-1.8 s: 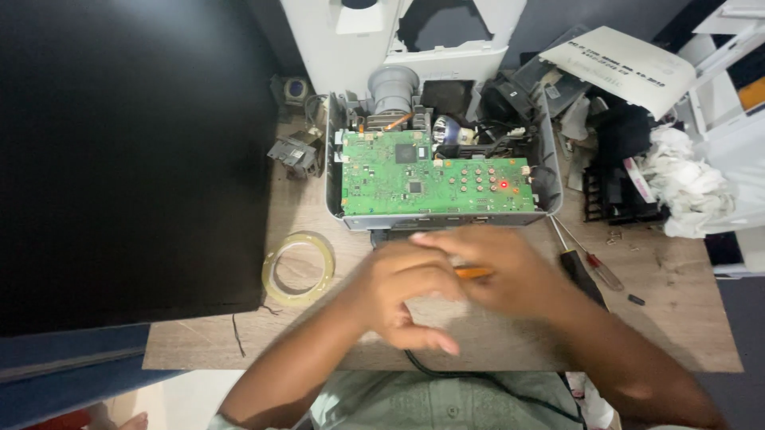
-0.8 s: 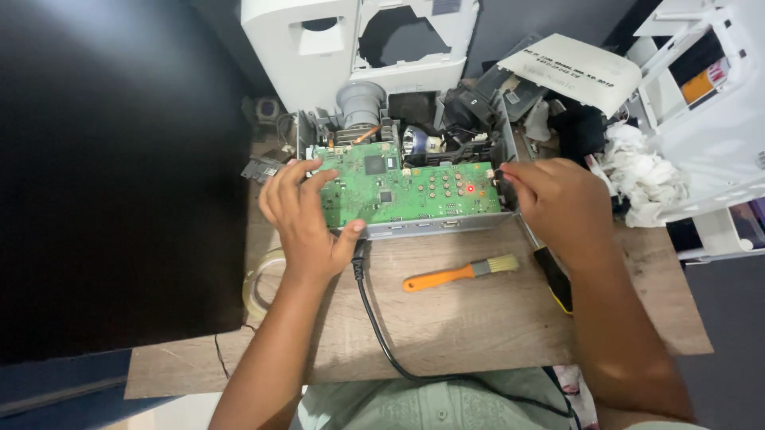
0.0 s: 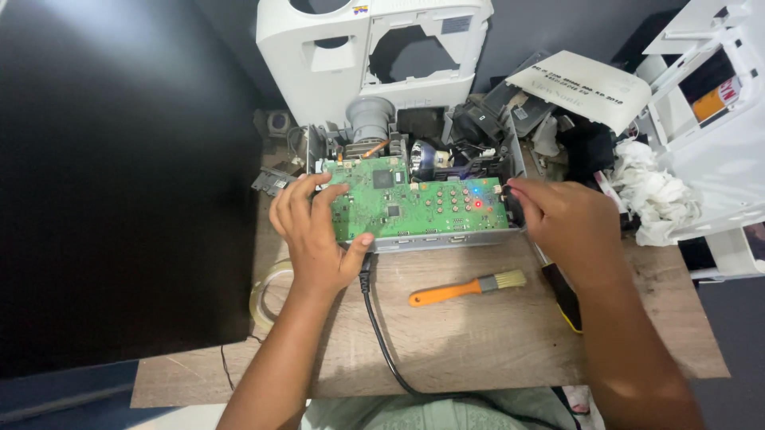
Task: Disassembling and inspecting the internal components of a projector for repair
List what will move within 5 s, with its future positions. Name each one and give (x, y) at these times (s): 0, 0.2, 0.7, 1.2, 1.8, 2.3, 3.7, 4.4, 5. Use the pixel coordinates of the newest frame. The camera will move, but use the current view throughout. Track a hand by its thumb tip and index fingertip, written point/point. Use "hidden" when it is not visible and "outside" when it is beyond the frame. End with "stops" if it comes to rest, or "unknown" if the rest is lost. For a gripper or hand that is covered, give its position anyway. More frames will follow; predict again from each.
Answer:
left hand: (376, 239)/(345, 189) (376, 239)/(346, 189) (376, 240)/(343, 187) (334, 239)/(306, 179) (319, 219)/(310, 188) (320, 214)/(316, 189) (327, 219)/(318, 183) stops

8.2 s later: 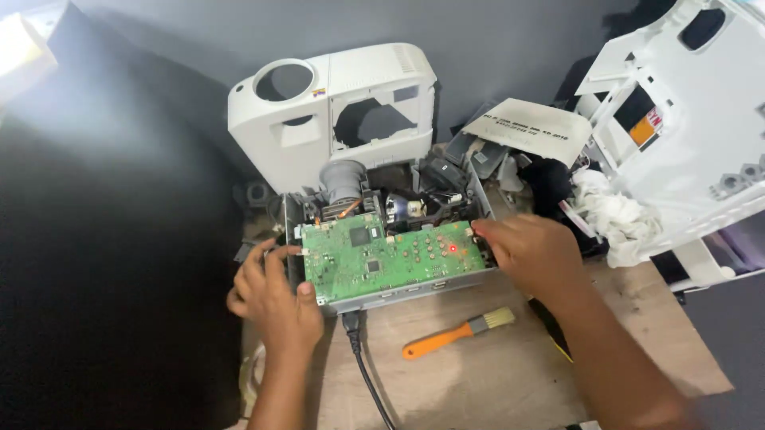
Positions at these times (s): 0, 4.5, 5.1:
right hand: (493, 232)/(478, 228) (646, 300)/(611, 271) (496, 269)/(462, 264)

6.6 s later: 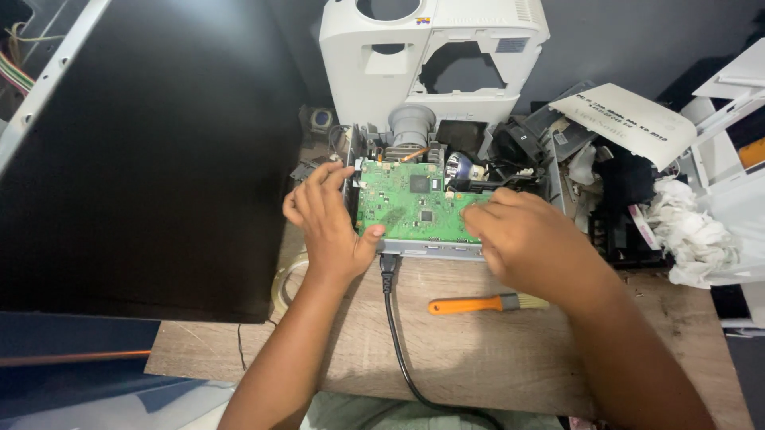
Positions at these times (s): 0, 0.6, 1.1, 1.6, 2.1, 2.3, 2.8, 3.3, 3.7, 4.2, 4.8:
left hand: (386, 231)/(350, 171) (395, 230)/(358, 182) (392, 224)/(357, 185) (392, 222)/(356, 186) (393, 227)/(356, 189) (392, 225)/(354, 189) (395, 224)/(355, 188) stops
right hand: (486, 239)/(474, 231) (469, 240)/(466, 231) (471, 238)/(473, 234) (471, 241)/(470, 230) (472, 239)/(469, 233) (471, 237)/(471, 232) (467, 235)/(464, 230) (461, 239)/(464, 232) (460, 244)/(466, 238) (461, 245)/(465, 234) (572, 210)/(552, 196)

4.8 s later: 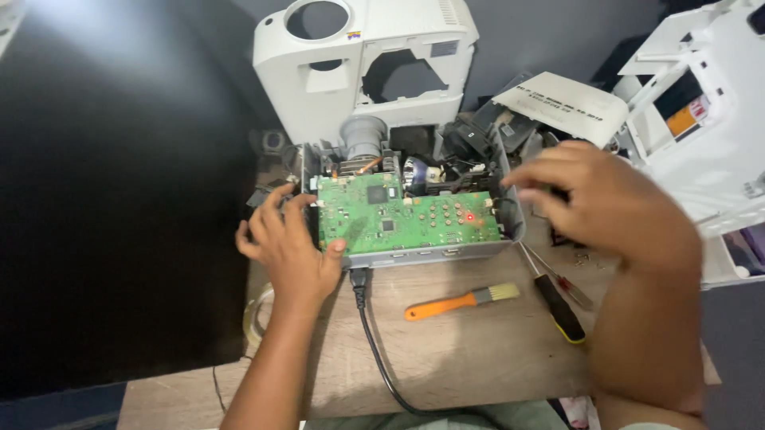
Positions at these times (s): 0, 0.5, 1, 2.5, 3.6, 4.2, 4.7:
right hand: (522, 197)/(503, 186) (522, 194)/(513, 192) (545, 187)/(540, 188) (543, 184)/(541, 186) (528, 152)/(514, 142) (484, 73)/(463, 93) (495, 71)/(463, 95)

